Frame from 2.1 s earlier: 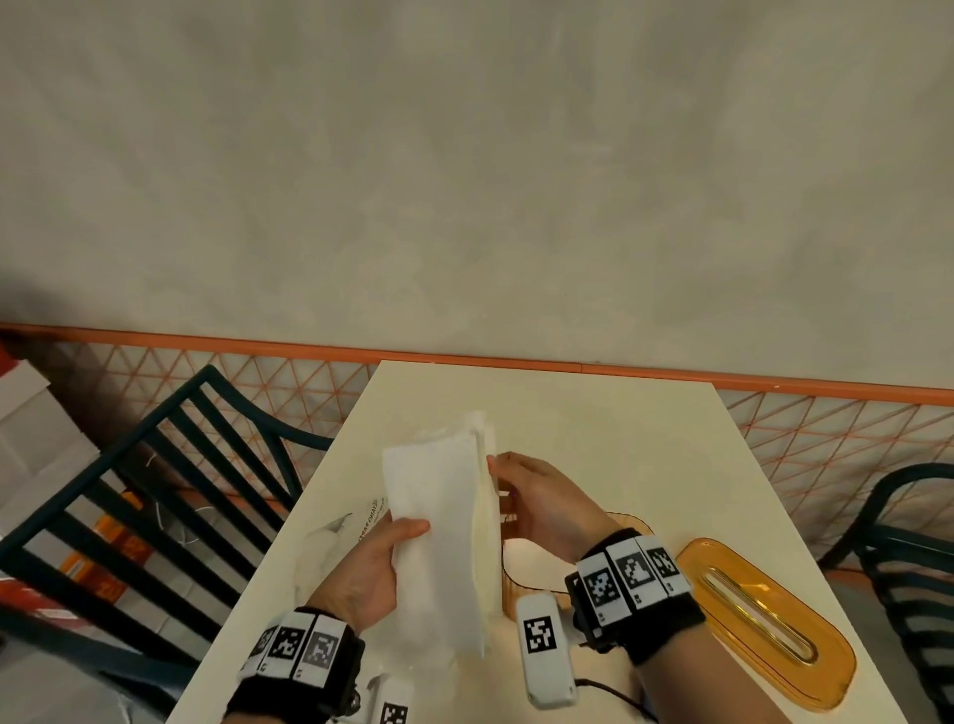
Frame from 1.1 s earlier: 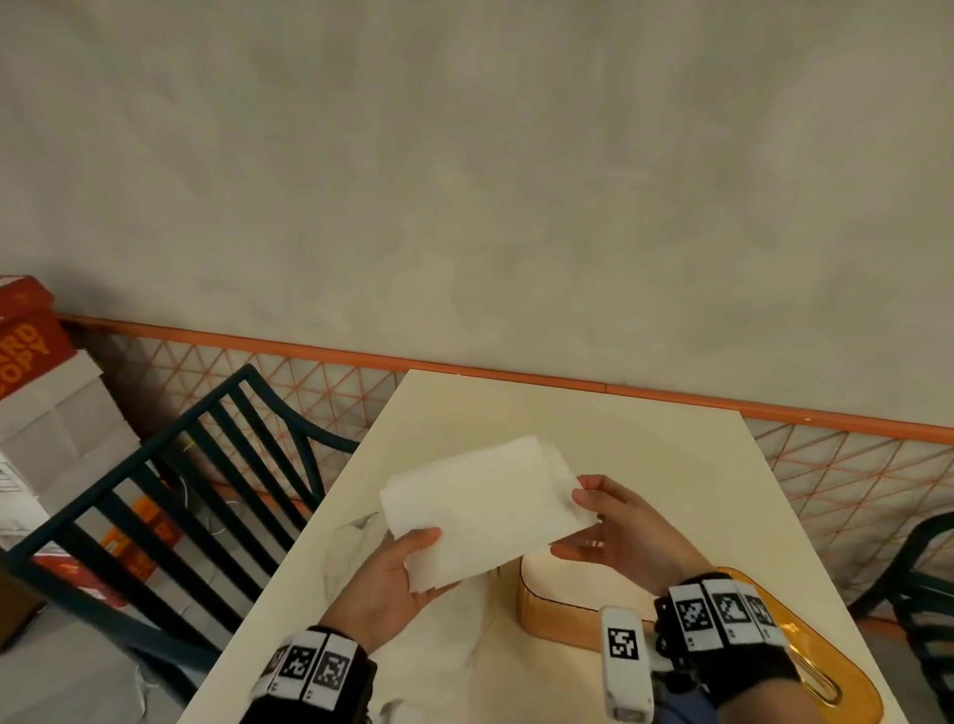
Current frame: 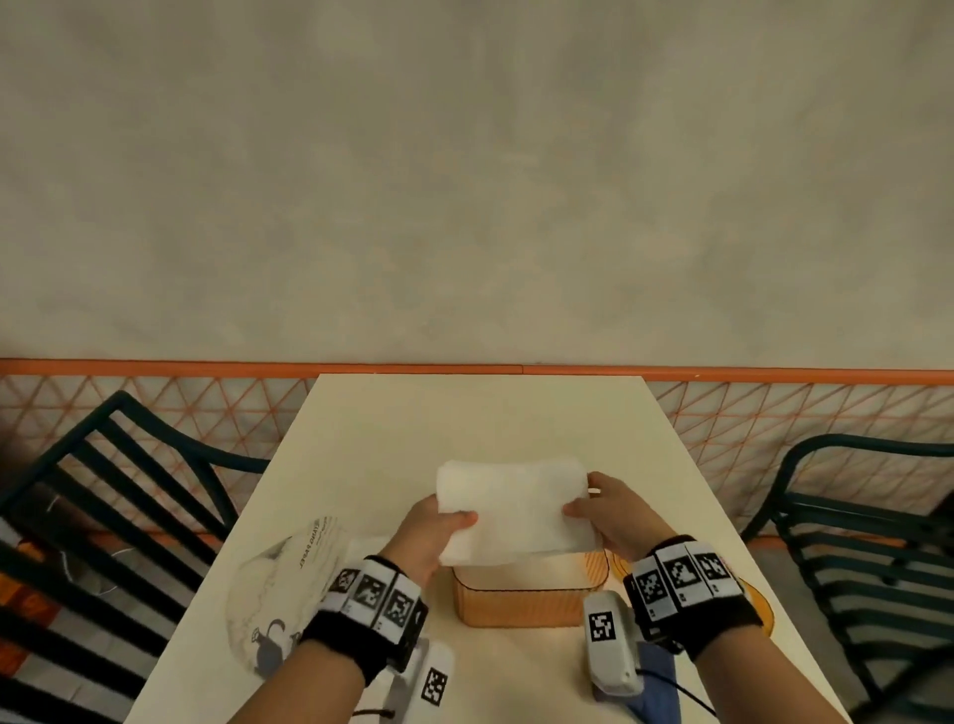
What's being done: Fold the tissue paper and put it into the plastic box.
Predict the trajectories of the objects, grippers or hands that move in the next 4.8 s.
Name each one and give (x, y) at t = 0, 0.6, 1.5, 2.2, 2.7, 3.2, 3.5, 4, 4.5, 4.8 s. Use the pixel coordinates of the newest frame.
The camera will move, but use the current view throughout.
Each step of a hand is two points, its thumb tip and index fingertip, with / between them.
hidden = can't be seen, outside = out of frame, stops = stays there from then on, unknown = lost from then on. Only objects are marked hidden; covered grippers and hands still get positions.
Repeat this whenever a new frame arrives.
white tissue paper: (514, 509) (532, 539) (524, 572) stops
white tissue paper: hidden (378, 588) (381, 597) (382, 598) (436, 535) (442, 522) (473, 546) (469, 504) (498, 545) (511, 501)
left hand: (476, 512)/(467, 498) (474, 542)/(500, 503) (367, 600)/(336, 594) (378, 605)/(350, 592) (419, 535)/(419, 462) (427, 521)/(421, 456) (451, 527)/(441, 482) (425, 508)/(436, 494) (461, 509)/(479, 524) (459, 488)/(463, 483)
right hand: (562, 508)/(562, 491) (578, 535)/(573, 514) (594, 554)/(598, 522) (593, 556)/(599, 536) (504, 425)/(477, 467) (524, 452)/(486, 506) (506, 477)/(493, 470) (516, 502)/(509, 480) (531, 497)/(525, 501) (559, 494)/(554, 482)

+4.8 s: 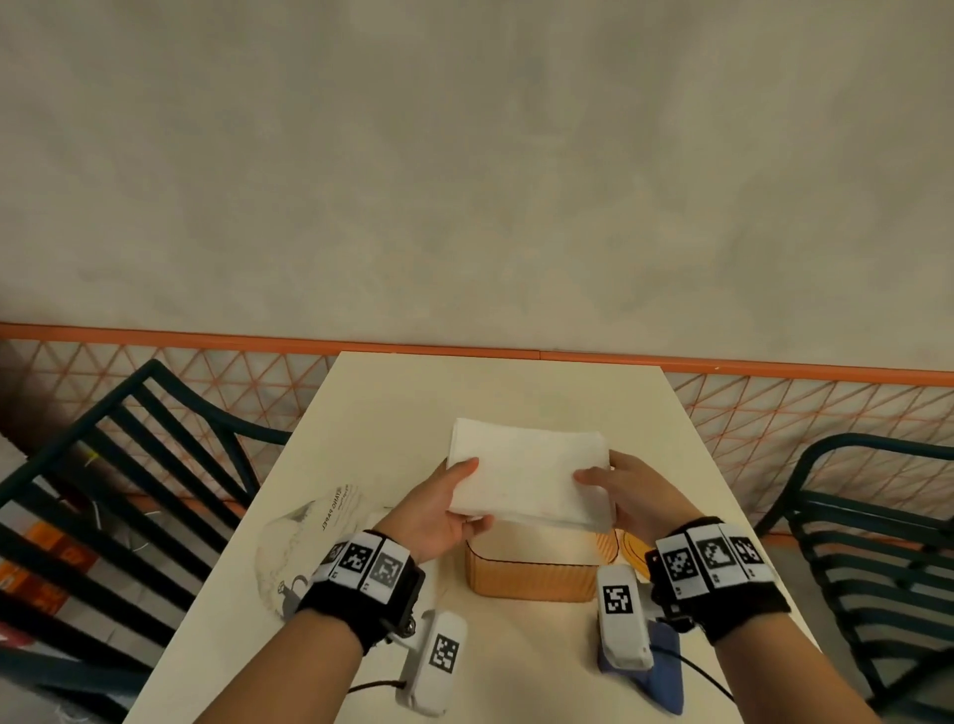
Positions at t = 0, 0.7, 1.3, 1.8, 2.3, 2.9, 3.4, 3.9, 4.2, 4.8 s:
white tissue paper: (529, 473) (546, 521) (534, 522) (541, 535) (541, 535) (541, 535) (541, 535) hidden hidden hidden
white tissue paper: hidden (392, 557) (392, 557) (401, 562) (402, 566) (469, 524) (509, 477) (544, 521) (543, 527) (530, 531)
left hand: (478, 461)/(481, 457) (490, 515)/(505, 475) (500, 502)/(504, 490) (391, 569)/(350, 560) (394, 572)/(361, 558) (469, 520)/(480, 475) (464, 471)/(465, 463) (483, 514)/(482, 504) (482, 510)/(501, 477) (499, 517)/(508, 505)
right hand: (575, 471)/(570, 461) (582, 511)/(586, 485) (560, 537)/(551, 505) (606, 535)/(607, 494) (600, 538)/(606, 497) (490, 454)/(486, 461) (555, 468)/(551, 464) (594, 512)/(597, 512) (583, 510)/(582, 475) (572, 545)/(551, 514)

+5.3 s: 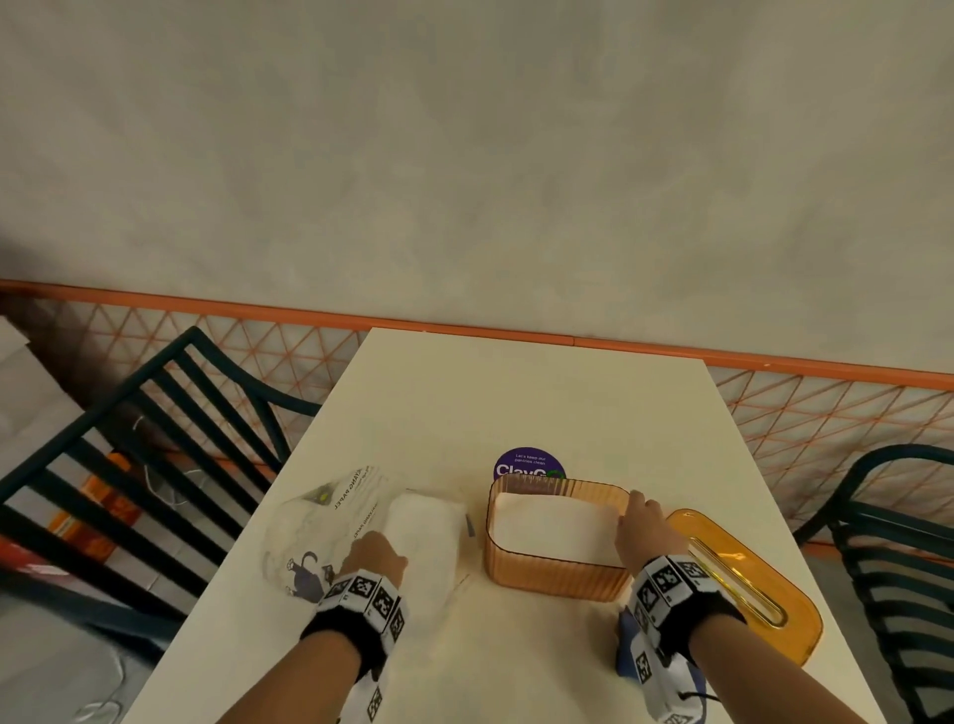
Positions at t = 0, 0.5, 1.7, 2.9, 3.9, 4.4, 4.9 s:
white tissue paper: (422, 549) (425, 545) (567, 433) (566, 473) (563, 517) (580, 534) (580, 534)
white tissue paper: hidden hidden (414, 533) (414, 533) (414, 533) (430, 553) (434, 550)
left hand: (403, 558)/(376, 555) (403, 556)/(369, 530) (503, 446)/(526, 468) (524, 455)/(528, 446) (522, 529)/(539, 508) (407, 529)/(379, 521) (405, 551)/(390, 526)
right hand: (622, 517)/(628, 499) (615, 517)/(628, 499) (581, 424)/(575, 398) (601, 469)/(587, 460) (581, 553)/(558, 515) (627, 523)/(633, 476) (620, 528)/(634, 483)

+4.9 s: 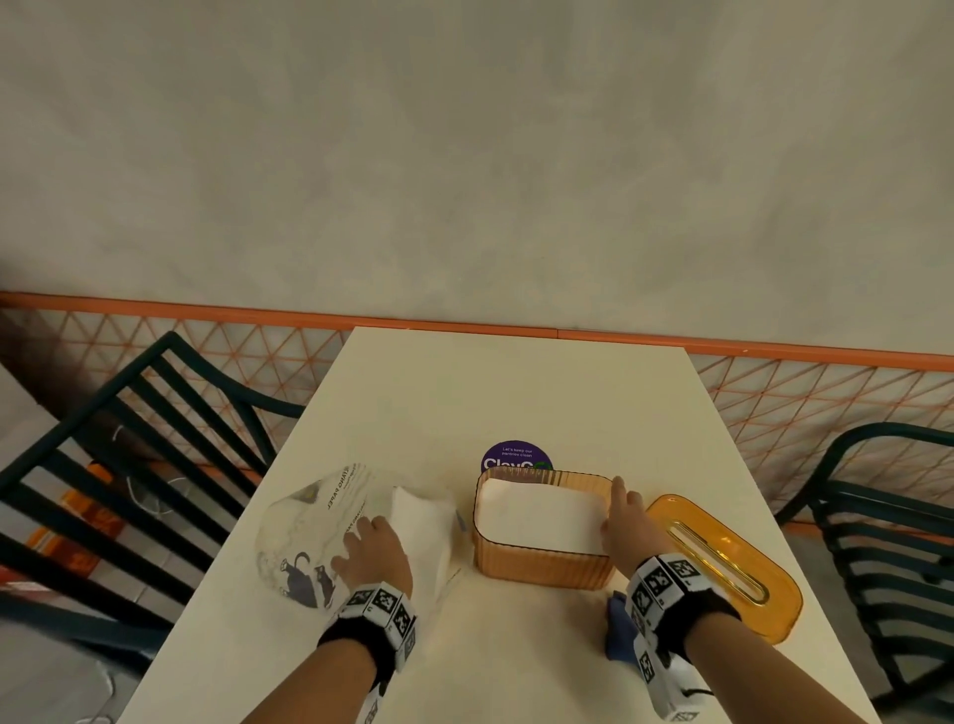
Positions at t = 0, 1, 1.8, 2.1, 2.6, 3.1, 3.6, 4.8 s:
white tissue paper: (422, 546) (512, 486) (564, 464) (556, 509) (549, 512) (557, 522) stops
white tissue paper: hidden hidden hidden (393, 531) (393, 531) (408, 541) (422, 550) (507, 474)
left hand: (394, 549)/(378, 525) (509, 466)/(521, 429) (516, 449)/(525, 437) (498, 489)/(484, 447) (503, 532)/(533, 484) (466, 474)/(457, 466) (393, 557)/(375, 536) (488, 455)/(490, 427)
right hand: (606, 516)/(618, 471) (540, 421)/(543, 398) (595, 447)/(592, 440) (594, 496)/(604, 491) (568, 535)/(549, 490) (581, 494)/(578, 474) (605, 507)/(617, 483) (530, 419)/(526, 400)

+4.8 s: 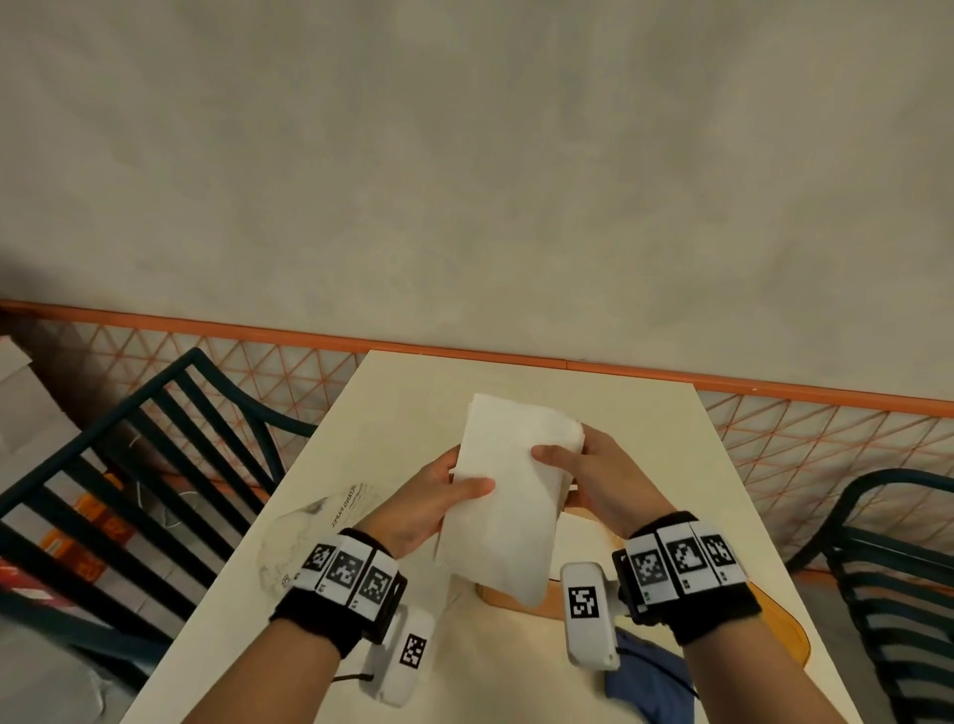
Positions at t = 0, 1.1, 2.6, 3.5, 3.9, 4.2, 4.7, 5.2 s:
white tissue paper: (510, 497) (550, 494) (548, 546) (548, 546) (548, 546) (548, 546) (548, 546) hidden
white tissue paper: hidden hidden (417, 577) (422, 568) (444, 479) (486, 497) (530, 476) (555, 519)
left hand: (493, 478)/(496, 452) (502, 478)/(481, 440) (392, 581)/(368, 566) (408, 548)/(397, 554) (429, 456)/(439, 441) (477, 465)/(472, 451) (489, 472)/(502, 453) (502, 495)/(487, 439)
right hand: (535, 444)/(531, 427) (593, 493)/(608, 462) (615, 535)/(629, 515) (610, 531)/(626, 511) (529, 452)/(523, 453) (516, 460)/(512, 445) (587, 461)/(586, 442) (606, 518)/(621, 487)

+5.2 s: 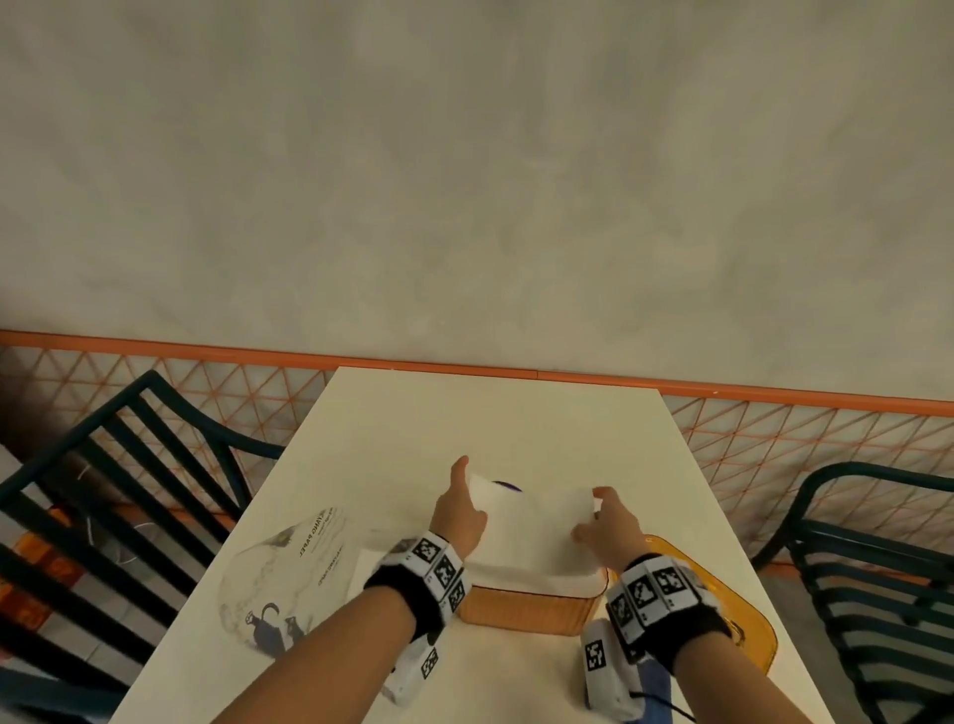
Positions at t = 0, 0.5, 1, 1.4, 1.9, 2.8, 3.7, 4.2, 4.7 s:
white tissue paper: (531, 531) (524, 557) (515, 555) (529, 557) (529, 557) (529, 557) hidden hidden hidden
white tissue paper: (364, 575) (364, 575) (364, 575) (390, 597) (373, 576) (531, 471) (534, 550) (524, 554) (526, 555)
left hand: (476, 510)/(460, 454) (478, 574)/(510, 534) (477, 528)/(473, 512) (396, 613)/(338, 589) (382, 578)/(373, 557) (475, 488)/(472, 462) (470, 538)/(490, 493) (477, 574)/(520, 537) (501, 565)/(515, 533)
right hand: (579, 527)/(593, 495) (554, 562)/(532, 506) (566, 576)/(541, 540) (585, 552)/(603, 517) (588, 538)/(608, 504) (577, 463)/(576, 447) (580, 540)/(584, 502) (566, 580)/(537, 535) (565, 580)/(537, 532)

